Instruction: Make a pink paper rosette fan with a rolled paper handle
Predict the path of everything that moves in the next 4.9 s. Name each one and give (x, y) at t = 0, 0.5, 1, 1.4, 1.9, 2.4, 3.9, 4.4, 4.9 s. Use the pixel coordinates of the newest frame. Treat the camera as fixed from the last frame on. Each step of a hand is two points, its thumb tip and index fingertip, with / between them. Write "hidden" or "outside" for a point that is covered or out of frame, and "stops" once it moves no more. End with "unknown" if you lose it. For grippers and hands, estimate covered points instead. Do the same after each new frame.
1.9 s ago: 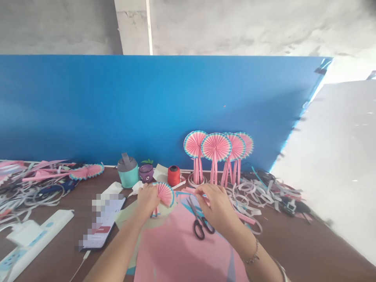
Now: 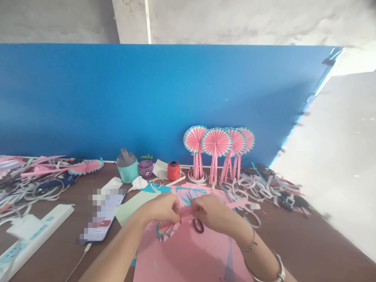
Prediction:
pink pleated paper fan with handle: (174, 221) (174, 221) (175, 220) (175, 221) (176, 219) (176, 216) (179, 208) (176, 212) (176, 205)
left hand: (172, 220)/(175, 224) (173, 221)/(176, 224) (174, 220)/(175, 221) (174, 220)/(178, 221) (174, 219)/(178, 220) (173, 214)/(177, 218) (172, 206)/(177, 212) (173, 206)/(178, 212) (171, 203)/(174, 208)
right hand: (202, 211)/(199, 219) (199, 215)/(198, 220) (198, 212)/(199, 217) (189, 215)/(197, 218) (187, 213)/(194, 201) (188, 208)/(197, 200) (196, 202)/(197, 211) (187, 205)/(185, 210) (188, 204)/(191, 206)

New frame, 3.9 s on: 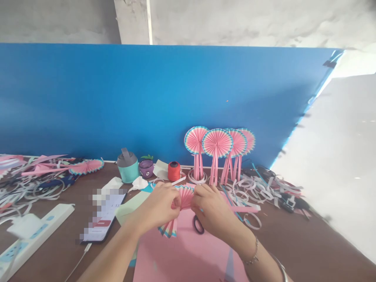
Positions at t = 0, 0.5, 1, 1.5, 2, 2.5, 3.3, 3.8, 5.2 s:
pink pleated paper fan with handle: (179, 208) (176, 212) (177, 205) (175, 198) (165, 193) (157, 202) (149, 203) stops
white tape roll: hidden hidden hidden hidden (215, 205) (212, 201) (201, 197) stops
left hand: (172, 206)/(177, 212) (173, 207)/(178, 213) (171, 203)/(174, 208) (168, 200)/(173, 206) (157, 194)/(160, 201) (152, 192)/(156, 196) (187, 187)/(188, 191) (183, 180)/(182, 185) (181, 180)/(181, 185)
right hand: (197, 202)/(197, 211) (188, 205)/(185, 211) (189, 204)/(192, 207) (200, 197)/(199, 203) (221, 179)/(215, 180) (221, 212)/(218, 214) (200, 198)/(201, 200) (200, 188)/(202, 194) (202, 185)/(198, 191)

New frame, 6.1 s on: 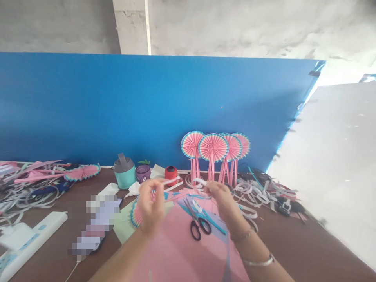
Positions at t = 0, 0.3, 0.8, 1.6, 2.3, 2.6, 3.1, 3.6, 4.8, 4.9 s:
pink pleated paper fan with handle: (138, 212) (138, 212) (138, 212) (152, 210) (177, 190) (175, 189) (175, 189) (175, 189) (178, 192) (179, 192)
white tape roll: (207, 193) (209, 210) hidden hidden hidden hidden hidden hidden hidden hidden
short white tape strip: (171, 181) (176, 182) (185, 195) (192, 193) (184, 198) (182, 200) (182, 199) (182, 200) (185, 203) (185, 203)
left hand: (158, 184)/(162, 186) (169, 178)/(169, 182) (183, 193)/(182, 197) (156, 205)/(156, 203) (176, 188)/(172, 194) (177, 187)/(174, 195) (176, 185)/(172, 197) (178, 187)/(172, 197) (180, 190)/(175, 200) (180, 189)/(175, 199)
right hand: (208, 185)/(208, 195) (211, 205)/(210, 211) (192, 196)/(190, 201) (198, 199)/(198, 204) (187, 200)/(193, 209) (186, 200)/(190, 213) (186, 200)/(191, 213) (186, 199)/(191, 213) stops

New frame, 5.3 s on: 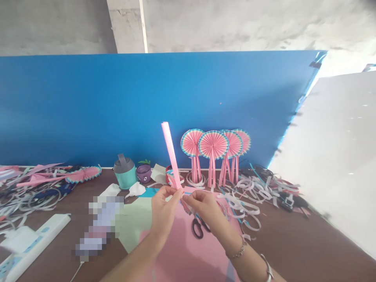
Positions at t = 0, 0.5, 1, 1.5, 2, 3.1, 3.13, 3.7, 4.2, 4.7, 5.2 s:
left hand: (182, 188)/(178, 198) (183, 190)/(179, 198) (183, 189)/(179, 199) (181, 190)/(178, 197) (180, 190)/(179, 195) (177, 184)/(174, 191) (176, 184)/(174, 191) (176, 184)/(173, 192) (179, 183)/(176, 192) stops
right hand: (184, 195)/(194, 208) (185, 196)/(196, 208) (185, 204)/(196, 213) (185, 206)/(194, 212) (189, 210)/(191, 205) (186, 199)/(191, 206) (187, 199)/(191, 206) (189, 200)/(193, 206) (186, 198)/(191, 208) stops

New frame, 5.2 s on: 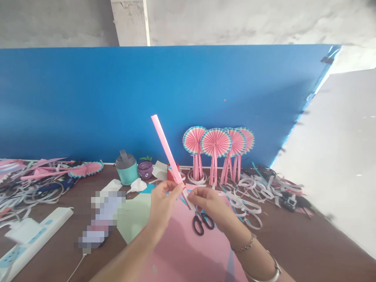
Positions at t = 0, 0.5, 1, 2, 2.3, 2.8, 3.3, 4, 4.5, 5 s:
pink pleated paper fan with handle: (181, 186) (182, 188) (183, 188) (180, 186) (181, 186) (180, 184) (183, 188) (182, 186) (190, 190) (181, 187)
short white tape strip: (187, 197) (190, 202) (190, 202) (187, 198) (187, 197) (186, 197) (192, 208) (187, 199) (192, 215) (183, 204)
left hand: (184, 182)/(179, 192) (185, 185)/(182, 193) (185, 185)/(182, 192) (182, 182)/(178, 189) (183, 182)/(179, 190) (181, 180)/(177, 188) (185, 185)/(182, 193) (184, 183)/(180, 192) (190, 191)/(184, 199) (183, 186)/(177, 193)
right hand: (187, 195)/(193, 205) (186, 191)/(196, 205) (185, 190)/(196, 205) (188, 202)/(194, 210) (188, 202)/(195, 210) (195, 208)/(201, 211) (185, 191)/(183, 191) (186, 212)/(185, 201) (183, 200)/(191, 200) (186, 213)/(186, 202)

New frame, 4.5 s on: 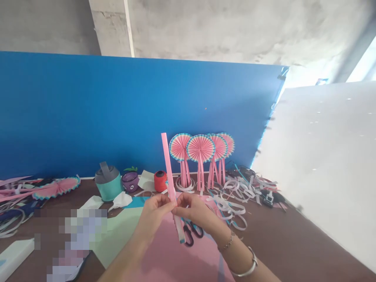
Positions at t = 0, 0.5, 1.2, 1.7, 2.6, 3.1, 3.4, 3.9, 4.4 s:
pink pleated paper fan with handle: (173, 201) (165, 199) (152, 214) (132, 227) stops
short white tape strip: (179, 226) (170, 215) hidden hidden hidden hidden hidden hidden hidden
pink paper sheet: (168, 260) (168, 260) (168, 260) (154, 274) (162, 202) (153, 193) (152, 194) (148, 195) (148, 195)
pink paper sheet: hidden hidden hidden hidden (194, 252) (193, 257) (199, 245) (185, 240) (184, 237)
left hand: (176, 200)/(171, 209) (169, 195)/(163, 204) (152, 212)/(153, 217) (168, 237)/(160, 234) (139, 199)/(140, 201) (130, 199)/(132, 199) (130, 206)/(131, 197) (170, 233)/(174, 221) (176, 255)/(174, 253)
right hand: (170, 211)/(178, 209) (174, 224)/(174, 212) (198, 217)/(191, 215) (190, 230)/(187, 233) (202, 203)/(198, 202) (196, 234)/(192, 236) (201, 221)/(200, 226) (197, 223)/(183, 220) (193, 219)/(183, 221)

